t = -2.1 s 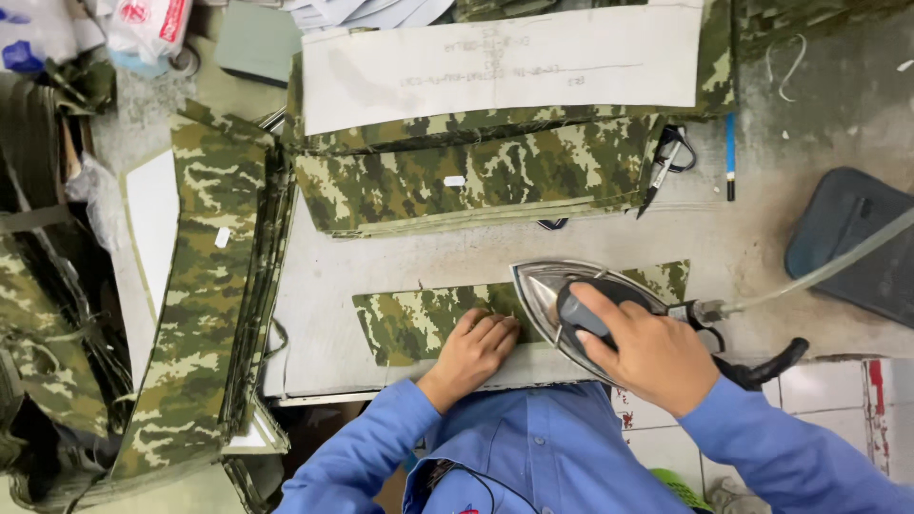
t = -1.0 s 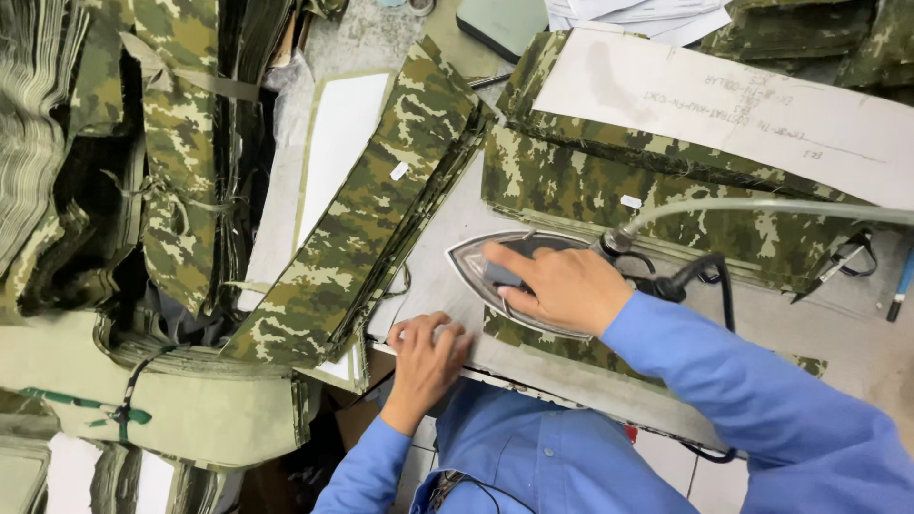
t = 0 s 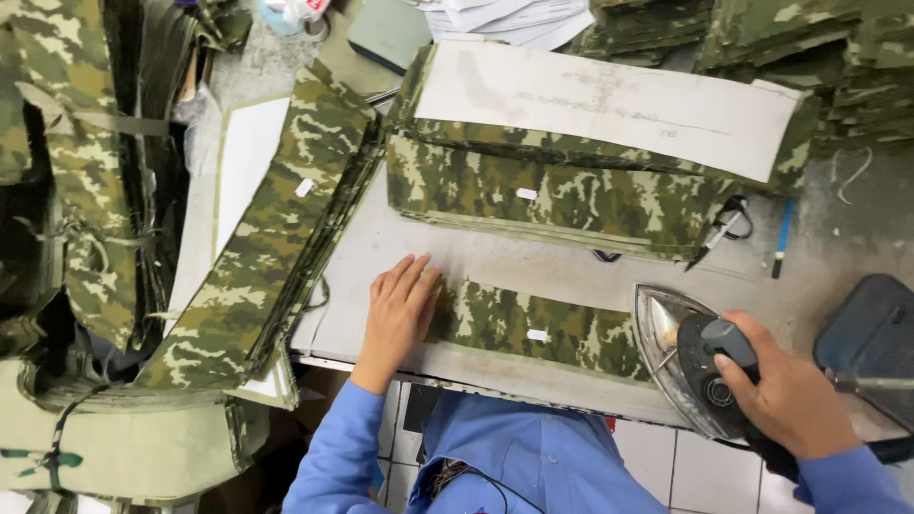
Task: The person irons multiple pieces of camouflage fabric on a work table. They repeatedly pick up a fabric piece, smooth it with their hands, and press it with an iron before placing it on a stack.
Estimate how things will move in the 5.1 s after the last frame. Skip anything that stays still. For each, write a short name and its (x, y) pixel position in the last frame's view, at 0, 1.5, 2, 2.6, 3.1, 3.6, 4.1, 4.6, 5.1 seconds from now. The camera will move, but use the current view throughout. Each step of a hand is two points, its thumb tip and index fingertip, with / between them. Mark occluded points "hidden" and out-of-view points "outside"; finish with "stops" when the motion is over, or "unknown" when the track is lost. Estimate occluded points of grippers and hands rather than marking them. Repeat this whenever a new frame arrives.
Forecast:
steam iron: (707, 374) (845, 359) (845, 359) (845, 359) (845, 359) (845, 359) (845, 359) (845, 359) (713, 446)
camouflage fabric strip: (564, 331) (553, 198) stops
camouflage fabric strip: (264, 243) (248, 267) (255, 259) (517, 355) (548, 340) (544, 334) stops
left hand: (432, 292)/(438, 272) (327, 150)/(273, 135) (300, 129)/(281, 127) (479, 349)/(468, 341) (434, 279)/(412, 263) (589, 361)/(615, 337) (587, 350)/(617, 331) (584, 357)/(615, 336) (588, 357)/(617, 339)
right hand: (720, 359)/(726, 313) (683, 218)/(694, 201) (636, 275)/(638, 269) (661, 326)/(666, 322) (697, 326)/(711, 340) (642, 373)/(625, 350) (630, 376)/(619, 340) (847, 347)/(907, 312) (748, 450)/(769, 399)

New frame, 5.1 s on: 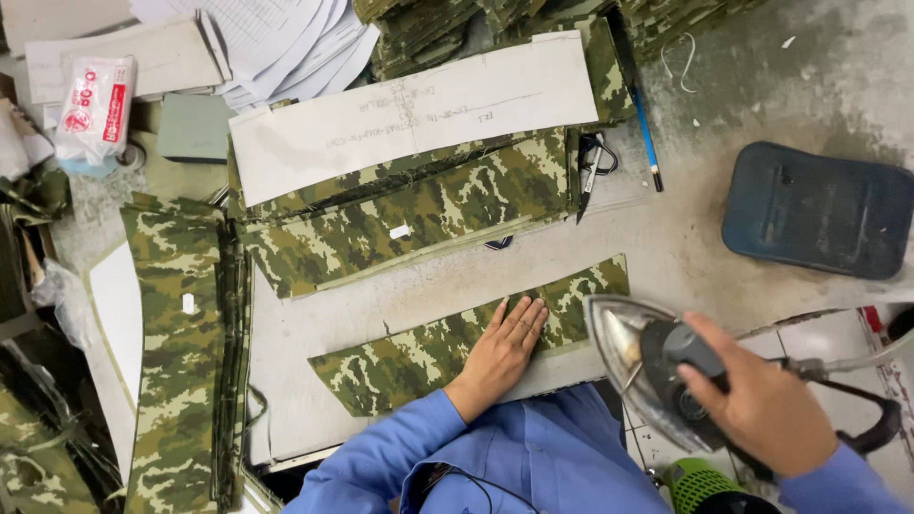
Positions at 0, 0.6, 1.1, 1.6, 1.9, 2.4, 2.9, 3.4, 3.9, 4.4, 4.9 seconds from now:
steam iron: (668, 371) (600, 314) (533, 327) (444, 330) (435, 346) (316, 383) (475, 320) (757, 224) (755, 234) (736, 268) (647, 334)
camouflage fabric strip: (468, 338) (457, 336) (445, 346) (370, 365) (354, 366) (420, 348) (420, 348) (475, 339) (462, 322) (460, 316) (455, 316)
left hand: (529, 339)/(547, 310) (499, 353)/(510, 337) (431, 372)/(439, 362) (385, 381)/(391, 375) (372, 381)/(378, 376) (310, 436)/(300, 446) (291, 422)/(284, 419) (382, 340)/(381, 328) (365, 399)/(374, 382) (569, 278)/(538, 247) (559, 267)/(536, 259)
right hand: (689, 368)/(692, 309) (597, 329)/(591, 279) (528, 346)/(515, 298) (440, 357)/(414, 313) (443, 380)/(411, 344) (322, 424)/(289, 402) (486, 302)/(474, 262) (757, 200)/(786, 163) (630, 312)/(602, 309) (751, 294)/(745, 247) (662, 368)/(650, 325)

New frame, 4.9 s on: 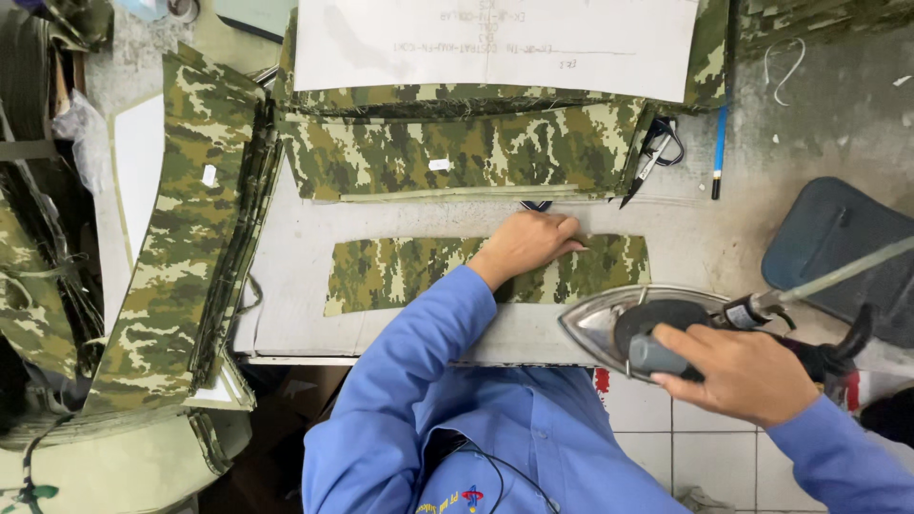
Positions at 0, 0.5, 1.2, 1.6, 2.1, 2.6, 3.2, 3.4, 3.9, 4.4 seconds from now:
steam iron: (657, 336) (529, 315) (381, 305) (640, 297) (803, 271) stops
camouflage fabric strip: (471, 264) (489, 262) (486, 262) (461, 274) (487, 271) (470, 157) (466, 151) stops
camouflage fabric strip: (179, 236) (179, 236) (179, 236) (179, 236) (179, 236) (194, 262) (215, 280) (365, 333) (503, 299) (491, 299)
left hand: (587, 248)/(566, 234) (485, 260)/(466, 241) (391, 245)/(374, 235) (382, 287)/(373, 258) (333, 291)/(336, 276) (264, 121)/(200, 104) (358, 190)/(328, 175) (486, 313)/(474, 294) (397, 263)/(379, 238) (548, 314)/(570, 288)
right hand: (659, 372)/(661, 328) (529, 357)/(527, 310) (367, 341)/(373, 299) (659, 272)/(683, 249) (653, 324)/(670, 262) (629, 147)/(661, 123) (561, 256)/(566, 240) (539, 279)/(540, 262) (652, 260)/(681, 257) (602, 314)/(577, 302)

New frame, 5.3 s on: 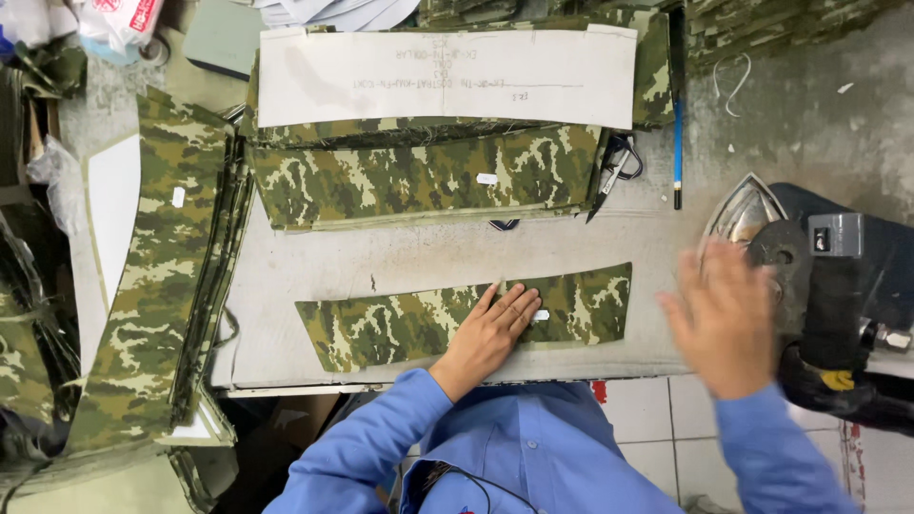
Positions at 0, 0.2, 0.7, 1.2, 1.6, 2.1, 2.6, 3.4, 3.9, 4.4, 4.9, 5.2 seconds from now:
steam iron: (778, 271) (768, 286) (622, 407) (594, 330) (538, 323) (492, 328) (412, 310) (417, 284) (658, 311) (707, 286) (764, 257) (764, 257)
camouflage fabric strip: (464, 317) (461, 318) (461, 313) (452, 311) (441, 309) (385, 316) (469, 302) (396, 337) (455, 315) (472, 318) (484, 313) (461, 264)
left hand: (517, 326)/(540, 300) (518, 328)/(541, 302) (517, 331)/(541, 305) (507, 333)/(522, 319) (460, 342)/(460, 339) (399, 335)/(401, 338) (348, 345)/(355, 341) (329, 360)/(321, 341) (341, 308)/(319, 288) (332, 308)/(287, 291) (332, 322)/(320, 309) (292, 266)/(283, 251)
right hand: (673, 292)/(697, 243) (803, 254)/(867, 213) (629, 420)/(652, 359) (594, 333)/(603, 283) (519, 338)/(519, 286) (473, 358)/(454, 310) (374, 342)/(354, 295) (384, 302)/(369, 258) (653, 292)/(660, 248) unknown

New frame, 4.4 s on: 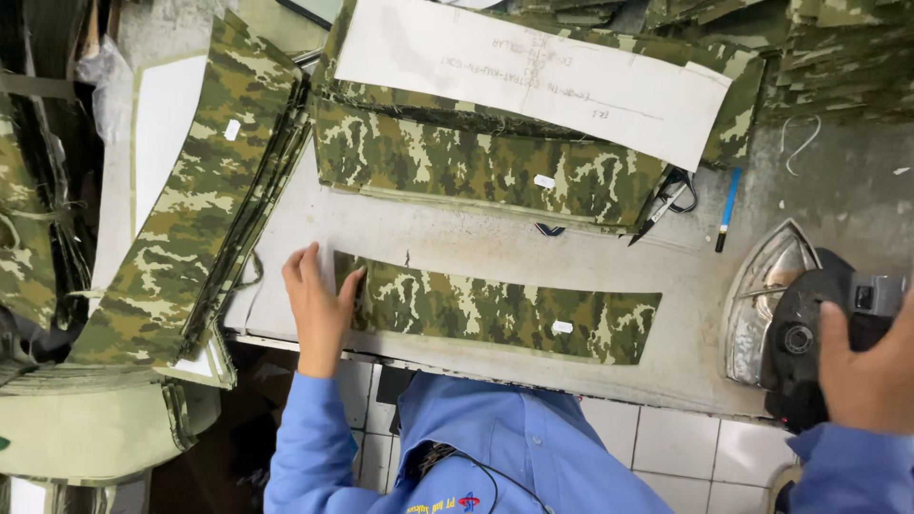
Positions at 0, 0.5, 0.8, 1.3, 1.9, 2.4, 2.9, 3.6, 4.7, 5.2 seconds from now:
steam iron: (732, 329) (796, 313) stops
camouflage fabric strip: (497, 311) (505, 308) (495, 254) (497, 156) stops
camouflage fabric strip: (188, 200) (188, 200) (188, 200) (190, 188) (206, 200) (198, 196) (322, 235) (481, 314) (481, 295) (481, 294)
left hand: (359, 271)/(319, 244) (358, 285)/(348, 269) (334, 221)/(325, 204) (199, 200)/(165, 211) (162, 232)/(143, 248) (159, 221)/(138, 237) (295, 283)/(283, 285) (358, 265)/(341, 267) (536, 317)/(568, 300) (532, 313)/(564, 294)

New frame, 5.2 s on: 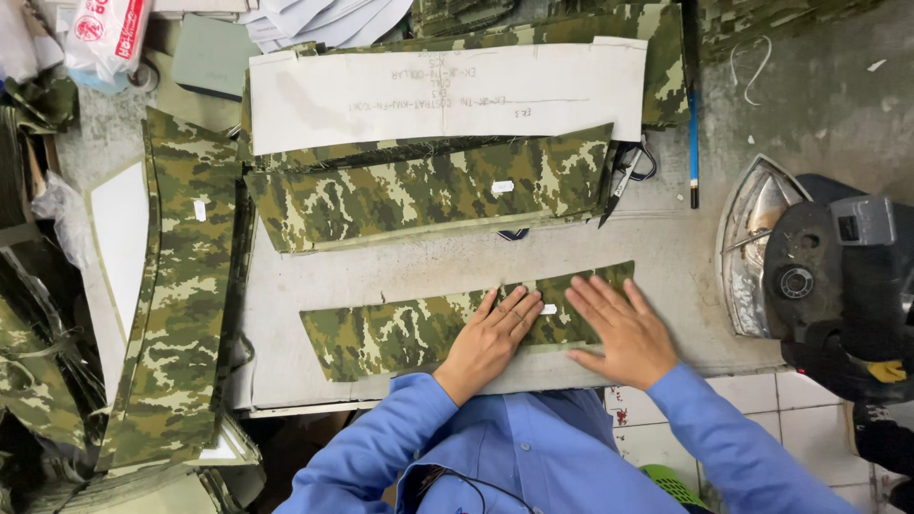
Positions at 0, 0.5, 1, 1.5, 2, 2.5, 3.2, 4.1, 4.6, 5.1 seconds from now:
steam iron: (790, 264) (743, 303) (613, 333) (543, 321) (465, 319) (324, 317) (506, 296) (758, 263) stops
camouflage fabric strip: (464, 323) (460, 323) (459, 325) (461, 325) (404, 327) (445, 323) (445, 323) (459, 327) (448, 200) (448, 185)
camouflage fabric strip: (183, 293) (183, 293) (183, 293) (183, 293) (183, 293) (183, 293) (183, 293) (183, 293) (183, 293) (152, 327)
left hand: (518, 329)/(544, 302) (518, 334)/(542, 308) (516, 334)/(539, 312) (429, 350)/(433, 343) (357, 351)/(365, 346) (325, 379)/(310, 372) (346, 373)/(334, 360) (306, 346)/(306, 350) (246, 236)/(223, 229) (188, 222)/(169, 234)
right hand: (574, 346)/(575, 290) (759, 307)/(799, 286) (617, 345)/(640, 303) (535, 346)/(540, 299) (458, 349)/(460, 300) (307, 357)/(303, 308) (515, 298)/(517, 248) (737, 264)/(795, 222) (606, 167)/(658, 124) (512, 254)/(510, 252)

